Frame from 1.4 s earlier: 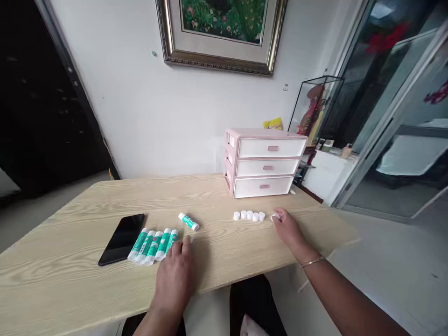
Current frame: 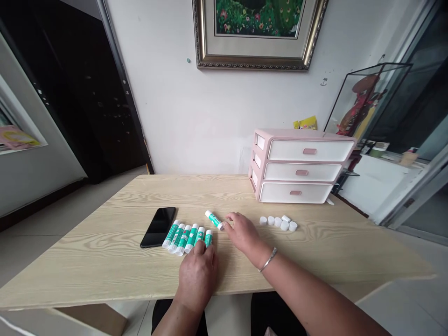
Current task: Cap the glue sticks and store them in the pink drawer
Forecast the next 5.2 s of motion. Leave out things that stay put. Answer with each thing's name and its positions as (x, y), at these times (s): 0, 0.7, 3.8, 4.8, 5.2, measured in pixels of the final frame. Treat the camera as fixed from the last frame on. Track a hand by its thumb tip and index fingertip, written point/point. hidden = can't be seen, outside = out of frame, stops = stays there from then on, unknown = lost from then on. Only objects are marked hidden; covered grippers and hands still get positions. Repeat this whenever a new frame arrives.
green and white glue stick: (214, 220) (226, 233) (215, 294) (237, 243) (234, 243)
white glue stick cap: (208, 214) (219, 224) (294, 219) stops
left hand: (211, 251)/(211, 257) (208, 247)/(211, 251) (224, 291)/(226, 291) (205, 258)/(207, 239) (195, 241)/(185, 229)
right hand: (225, 223)/(224, 219) (228, 236)/(227, 232) (303, 213)/(300, 213) (235, 242)/(236, 243) (234, 243)/(232, 238)

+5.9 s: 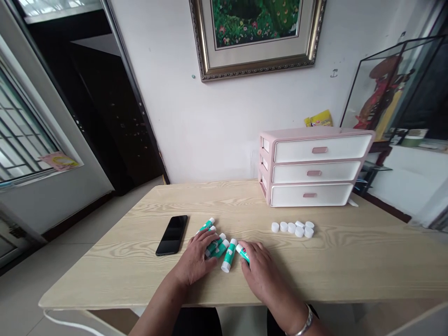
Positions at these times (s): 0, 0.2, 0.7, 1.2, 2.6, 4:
green and white glue stick: (206, 225) (208, 223) (218, 223) (230, 224) (226, 225) hidden
green and white glue stick: (211, 231) (211, 231) (213, 232) (224, 231) (222, 235) hidden
green and white glue stick: (214, 245) (213, 246) (214, 247) (217, 250) (222, 253) (221, 260)
green and white glue stick: (221, 249) (220, 250) (220, 258) (220, 265) (225, 263) (223, 271)
green and white glue stick: (230, 255) (231, 257) (229, 257) (236, 258) (238, 250) (239, 249)
left hand: (212, 260)/(221, 239) (211, 250)/(217, 234) (215, 236)/(221, 227) (220, 235)/(228, 226) (227, 267)/(223, 240) unknown
right hand: (247, 259)/(237, 245) (243, 256)/(238, 242) (235, 270)/(228, 253) (237, 271)/(228, 257) (248, 264)/(234, 244) (250, 258)/(238, 241)

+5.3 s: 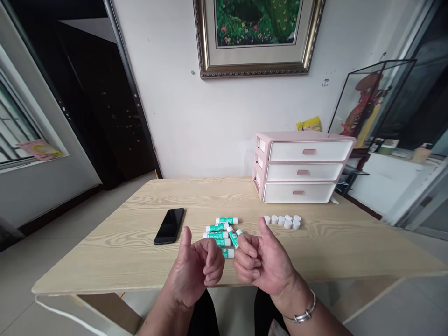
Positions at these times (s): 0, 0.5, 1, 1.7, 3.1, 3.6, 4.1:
left hand: (190, 226)/(206, 266) (166, 204)/(187, 252) (169, 194)/(185, 241) (179, 195)/(191, 236) (190, 184)/(198, 211) (190, 185)/(199, 212) (190, 188)/(199, 215)
right hand: (260, 216)/(258, 255) (273, 190)/(267, 237) (269, 179)/(264, 223) (266, 182)/(262, 223) (252, 177)/(248, 202) (252, 178)/(249, 203) (254, 181)/(249, 206)

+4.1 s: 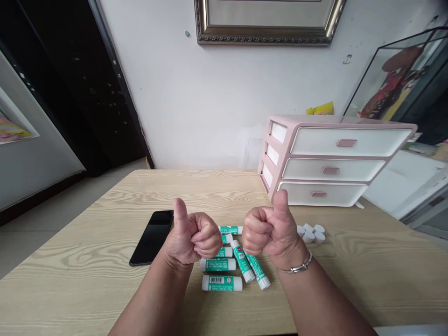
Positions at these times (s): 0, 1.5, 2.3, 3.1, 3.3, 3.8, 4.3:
green and white glue stick: (257, 269) (257, 269) (257, 269) (253, 261) (252, 260) (258, 251) (245, 295)
left hand: (177, 197)/(193, 237) (177, 200)/(194, 244) (218, 204)/(205, 223) (196, 270)/(193, 285) (195, 272)/(193, 283) (193, 280)/(192, 293) (259, 326)/(257, 298)
right hand: (281, 188)/(272, 228) (280, 193)/(268, 235) (232, 211)/(239, 225) (263, 283)/(263, 268) (263, 283)/(260, 267) (275, 265)/(267, 250) (274, 334)/(255, 302)

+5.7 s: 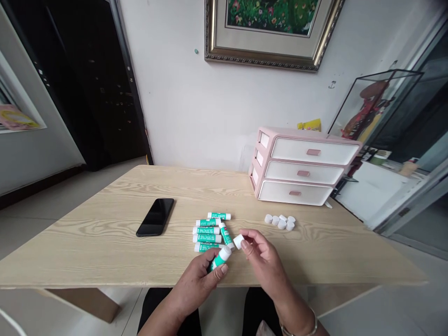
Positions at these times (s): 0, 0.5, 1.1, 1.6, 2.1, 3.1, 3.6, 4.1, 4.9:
green and white glue stick: (219, 259) (220, 262) (220, 265) (213, 266) (208, 265) (252, 234) (246, 230) (237, 237) (237, 237)
white glue stick cap: (239, 241) (229, 251) (226, 257) (214, 259) (207, 257) (251, 220) (240, 223) (231, 226) (231, 226)
left hand: (227, 266)/(229, 263) (228, 269)/(232, 262) (226, 268)/(232, 264) (215, 254)/(212, 281) (208, 250)/(207, 279) (213, 257)/(221, 266) (221, 262)/(221, 274) (223, 263)/(223, 271) (211, 255)/(214, 251)
right hand: (243, 241)/(238, 233) (236, 253)/(231, 242) (233, 262)/(226, 248) (225, 275)/(217, 262) (222, 279)/(214, 269) (247, 233)/(249, 230) (245, 228)/(248, 228) (267, 223)/(268, 219) (267, 225)/(267, 228)

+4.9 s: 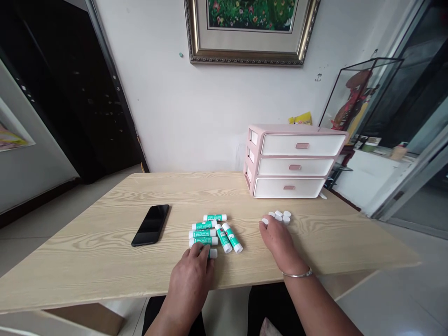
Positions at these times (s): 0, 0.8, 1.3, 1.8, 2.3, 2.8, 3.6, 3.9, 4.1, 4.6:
green and white glue stick: (209, 253) (215, 265) (214, 274) (207, 277) (201, 285) (224, 281) (238, 230) (239, 234) stops
white glue stick cap: (265, 221) (230, 254) (222, 267) (208, 273) (202, 278) (225, 275) (233, 224) stops
left hand: (208, 258)/(211, 253) (219, 271)/(221, 260) (226, 280)/(232, 261) (209, 265)/(207, 293) (203, 269)/(206, 292) (221, 271)/(228, 271) (193, 242)/(192, 244) (193, 244)/(192, 244) (195, 247)/(195, 242) (207, 249)/(213, 238)
right hand: (263, 221)/(263, 225) (234, 257)/(229, 244) (227, 271)/(219, 253) (235, 266)/(229, 251) (227, 280)/(219, 276) (219, 289)/(216, 273) (240, 231)/(238, 227) (258, 222)/(254, 215) (274, 219)/(264, 212) (266, 220)/(262, 215)

